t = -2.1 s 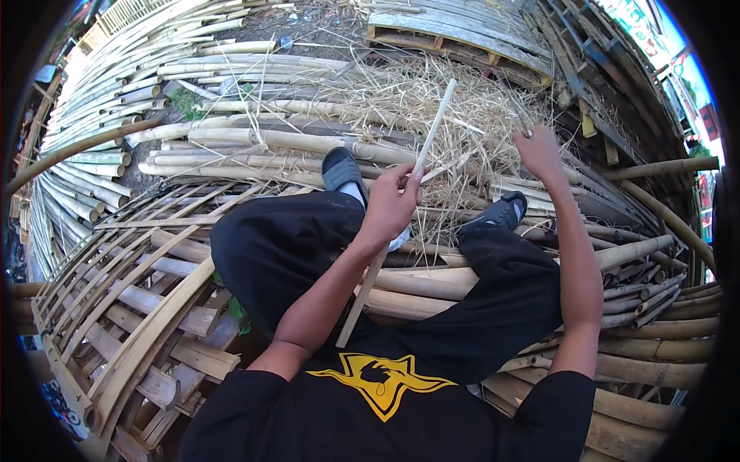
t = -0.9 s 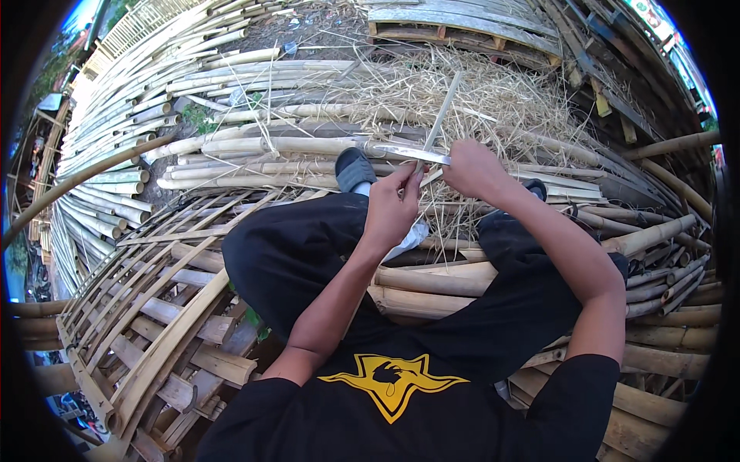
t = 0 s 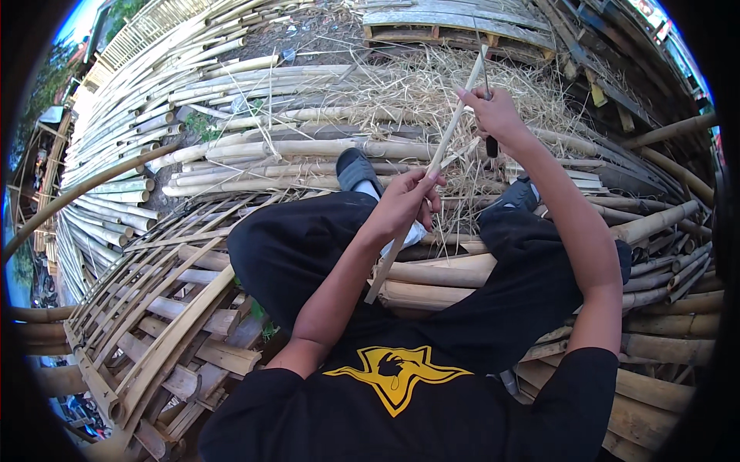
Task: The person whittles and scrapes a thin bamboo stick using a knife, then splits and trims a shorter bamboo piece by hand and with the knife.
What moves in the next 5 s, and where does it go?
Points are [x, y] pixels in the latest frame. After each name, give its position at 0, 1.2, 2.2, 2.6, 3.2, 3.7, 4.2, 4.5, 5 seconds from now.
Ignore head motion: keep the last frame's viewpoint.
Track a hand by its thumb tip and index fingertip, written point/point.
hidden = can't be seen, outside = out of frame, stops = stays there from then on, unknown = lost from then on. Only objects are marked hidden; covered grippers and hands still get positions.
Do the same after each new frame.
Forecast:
thin bamboo stick: [435, 169] [430, 151] [417, 151] [419, 152] [420, 157] [413, 145] [422, 165] [417, 140] [412, 141]
black-handled knife: [488, 99] [453, 144] [430, 158] [430, 161] [529, 101] [431, 154] [477, 103] [504, 104] [430, 156]
left hand: [433, 170]/[443, 180] [423, 178]/[420, 166] [418, 169]/[415, 178] [419, 170]/[417, 179] [421, 181]/[421, 193] [417, 167]/[419, 174] [429, 178]/[427, 190] [413, 157]/[425, 169] [408, 160]/[416, 176]
right hand: [457, 92]/[473, 108] [454, 153]/[471, 154] [436, 172]/[452, 171] [439, 168]/[449, 165] [527, 107]/[537, 112] [441, 159]/[452, 157] [483, 118]/[489, 118] [500, 112]/[511, 118] [445, 162]/[451, 159]

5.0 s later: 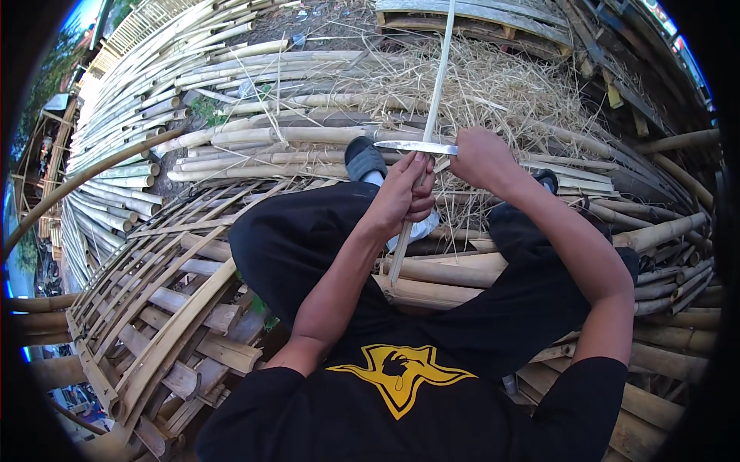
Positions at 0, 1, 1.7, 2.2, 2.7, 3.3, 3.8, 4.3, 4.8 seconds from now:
black-handled knife: [445, 149] [451, 148] [477, 137] [451, 151] [531, 76] [460, 135] [454, 154] [498, 113] [451, 156]
left hand: [423, 154]/[430, 170] [429, 157]/[437, 166] [437, 160]/[445, 168] [438, 166]/[442, 162] [429, 167]/[435, 179] [430, 156]/[437, 160] [434, 166]/[436, 164] [438, 164]/[440, 167] [439, 164]/[442, 159]
right hand: [460, 156]/[466, 154] [463, 154]/[473, 152] [484, 145]/[497, 150] [462, 159]/[470, 158] [528, 96]/[536, 97] [473, 145]/[489, 148] [461, 161]/[472, 160] [511, 124]/[520, 136] [463, 164]/[475, 166]

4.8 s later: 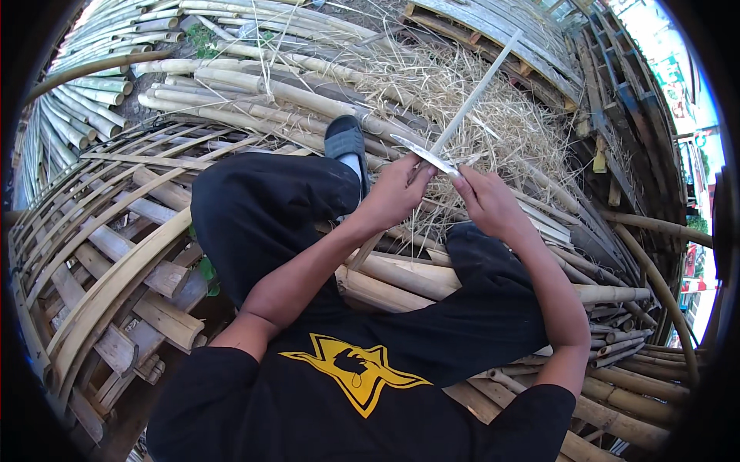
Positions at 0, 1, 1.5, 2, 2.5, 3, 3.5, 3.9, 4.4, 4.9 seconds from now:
black-handled knife: [446, 169] [456, 170] [498, 140] [460, 168] [592, 135] [467, 165] [537, 135] [464, 165] [507, 150] [503, 132]
left hand: [432, 172]/[434, 168] [430, 175]/[426, 178] [429, 164]/[431, 184] [434, 168]/[428, 190] [438, 178]/[433, 198] [430, 178]/[420, 190] [430, 173]/[423, 188] [429, 175]/[420, 191] [432, 174]/[425, 189] [431, 166]/[424, 185]
right hand: [457, 181]/[465, 185] [460, 178]/[471, 185] [506, 154]/[509, 168] [467, 176]/[474, 182] [583, 140]/[576, 157] [472, 172]/[481, 182] [541, 146]/[540, 165] [470, 170]/[478, 175] [512, 160]/[514, 174] [506, 136]/[513, 150]

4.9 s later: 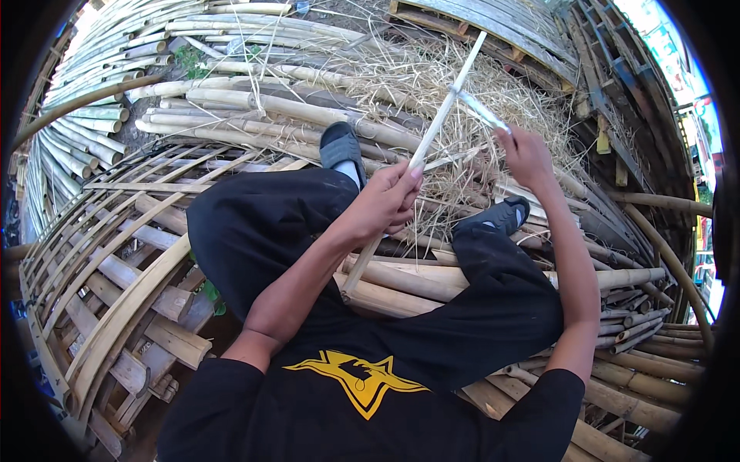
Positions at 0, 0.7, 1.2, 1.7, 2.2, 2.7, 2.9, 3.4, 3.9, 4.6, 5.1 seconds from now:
thin bamboo stick: [419, 158] [424, 153] [464, 168] [422, 156] [421, 164] [427, 170] [422, 168] [420, 169] [423, 163] [417, 166] [418, 178]
black-handled knife: [497, 125] [471, 146] [532, 122] [455, 148] [446, 163] [572, 112] [472, 165] [579, 112] [454, 163] [448, 165] [589, 103]
left hand: [422, 170]/[416, 189] [420, 178]/[413, 193] [442, 201]/[432, 217] [427, 161]/[430, 171] [429, 169]/[434, 169] [438, 170]/[444, 178] [429, 172]/[431, 179] [417, 179]/[420, 181] [422, 171]/[424, 166] [426, 170]/[432, 161] [428, 181]/[436, 181]
right hand: [501, 129]/[509, 142] [475, 151]/[486, 159] [509, 120]/[512, 138] [462, 161]/[471, 166] [452, 174]/[466, 175] [574, 130]/[567, 148] [485, 169]/[492, 185] [578, 120]/[575, 136] [460, 172]/[473, 179] [456, 179]/[468, 186] [576, 111]/[575, 131]

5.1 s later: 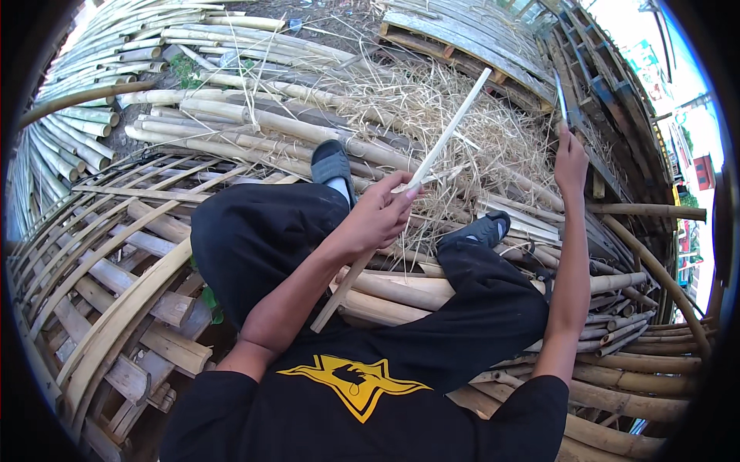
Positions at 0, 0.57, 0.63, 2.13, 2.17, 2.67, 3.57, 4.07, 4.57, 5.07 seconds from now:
thin bamboo stick: [409, 189] [410, 183] [405, 184] [417, 154] [420, 158] [436, 170] [415, 169] [412, 169] [406, 175] [407, 177]
black-handled knife: [564, 118] [452, 171] [457, 161] [457, 175] [458, 176] [483, 161] [440, 175] [430, 171] [440, 170] [453, 167]
left hand: [419, 191]/[426, 193] [418, 188]/[420, 166] [418, 188]/[423, 168] [382, 121]/[367, 96] [395, 122]/[384, 97] [397, 177]/[371, 173] [416, 181]/[410, 191] [413, 172]/[409, 181] [406, 177]/[401, 184] [407, 183]/[401, 194]
right hand: [552, 126]/[551, 144] [457, 177]/[470, 185] [480, 153]/[483, 158] [446, 191]/[460, 197] [450, 191]/[463, 197] [480, 178]/[492, 175] [442, 183]/[452, 188] [436, 182]/[445, 193] [445, 175]/[458, 183] [449, 174]/[468, 177]

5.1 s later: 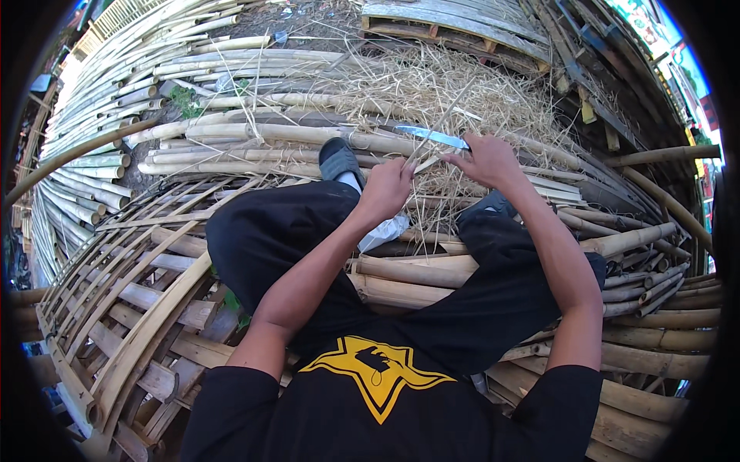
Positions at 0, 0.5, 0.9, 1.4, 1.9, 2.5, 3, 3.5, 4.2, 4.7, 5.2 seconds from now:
thin bamboo stick: [409, 159] [407, 161] [412, 168] [412, 171] [403, 123] [382, 146] [381, 140] [371, 135] stops
black-handled knife: [454, 142] [451, 145] [460, 143] [458, 139] [437, 148] [387, 180] [383, 181] [382, 176] [385, 172] [396, 141] [392, 174]
left hand: [410, 165]/[408, 178] [407, 162]/[400, 172] [414, 169]/[407, 178] [415, 172]/[415, 186] [409, 135]/[413, 121] [393, 142]/[383, 141] [384, 127]/[380, 122] [373, 118]/[366, 118] stops
right hand: [451, 149]/[472, 149] [460, 156]/[469, 160] [473, 149]/[477, 148] [472, 137]/[474, 138] [434, 159]/[441, 166] [387, 185]/[391, 190] [381, 185]/[384, 192] [380, 180]/[383, 186] [386, 178]/[389, 183] [395, 150]/[386, 170] [396, 169]/[389, 187]

